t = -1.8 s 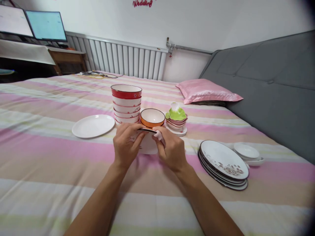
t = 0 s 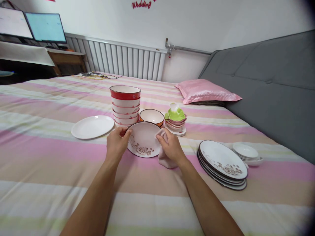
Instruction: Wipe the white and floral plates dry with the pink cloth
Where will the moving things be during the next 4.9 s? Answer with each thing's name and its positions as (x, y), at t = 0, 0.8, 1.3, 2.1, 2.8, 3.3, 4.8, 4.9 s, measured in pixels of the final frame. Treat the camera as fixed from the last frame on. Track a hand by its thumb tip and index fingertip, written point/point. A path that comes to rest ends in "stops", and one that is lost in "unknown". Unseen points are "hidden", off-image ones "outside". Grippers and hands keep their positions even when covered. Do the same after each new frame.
white floral plate with dark rim: (144, 140) (145, 168) stops
pink cloth: (166, 155) (174, 170) (172, 173) (170, 180) (176, 202) hidden hidden hidden
left hand: (131, 131)/(130, 132) (136, 150)/(135, 153) (136, 149)/(135, 152) (126, 233)/(117, 196) outside/(108, 231) outside/(106, 234) outside/(107, 231) outside/(108, 231)
right hand: (159, 135)/(158, 136) (164, 159)/(166, 160) (160, 153)/(163, 158) (173, 187)/(173, 178) (174, 214)/(180, 200) unknown

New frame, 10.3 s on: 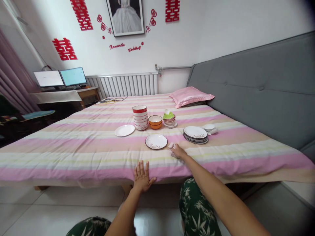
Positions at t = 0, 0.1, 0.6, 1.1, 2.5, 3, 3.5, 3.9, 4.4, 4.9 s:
white floral plate with dark rim: (157, 142) (157, 142) (157, 142) (157, 142) (157, 142) (158, 145) (160, 148) (161, 150) stops
pink cloth: hidden hidden hidden (171, 146) (172, 146) (175, 143) (171, 136) (164, 141) (155, 146) (167, 149)

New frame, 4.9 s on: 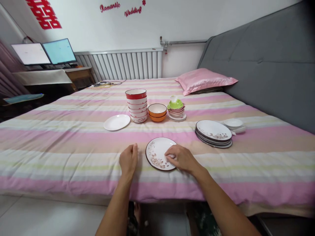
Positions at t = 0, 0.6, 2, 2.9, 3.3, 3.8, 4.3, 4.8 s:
pink cloth: (172, 157) (167, 146) (166, 153) (174, 149) (161, 156) (177, 158) (183, 149) (184, 149)
left hand: (136, 144)/(138, 147) (123, 157)/(115, 150) (120, 158)/(116, 151) stops
right hand: (169, 157)/(166, 157) (158, 145)/(157, 141) (160, 156)/(152, 158) (163, 146)/(160, 142) (152, 158)/(148, 160) (178, 159)/(173, 158) (165, 145)/(159, 142) (165, 146)/(160, 143)

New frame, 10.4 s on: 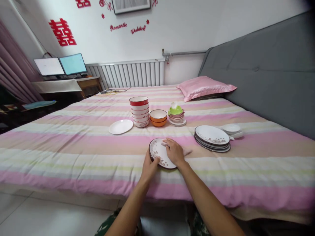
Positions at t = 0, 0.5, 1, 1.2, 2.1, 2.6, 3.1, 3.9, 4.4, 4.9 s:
white floral plate with dark rim: (164, 153) (162, 158) (149, 160) (149, 159) (143, 156) (150, 152) (153, 151) (148, 153) stops
pink cloth: (185, 151) (162, 144) (151, 158) (170, 157) (163, 160) (164, 147) (159, 147) (167, 164) (159, 166) (175, 148)
left hand: (158, 158)/(153, 147) (161, 172)/(155, 153) (144, 169)/(143, 161) (144, 166)/(143, 158) (137, 157)/(138, 152) (147, 156)/(143, 148) (156, 160)/(150, 147) (140, 154)/(144, 151) (139, 153)/(143, 149) (142, 155)/(142, 147)
right hand: (168, 146)/(162, 141) (164, 148)/(159, 138) (148, 162)/(139, 155) (156, 155)/(147, 148) (166, 159)/(160, 160) (165, 144)/(168, 141) (161, 148)/(159, 138) (152, 168)/(142, 168) (161, 166)/(155, 169) (181, 140)/(185, 134)

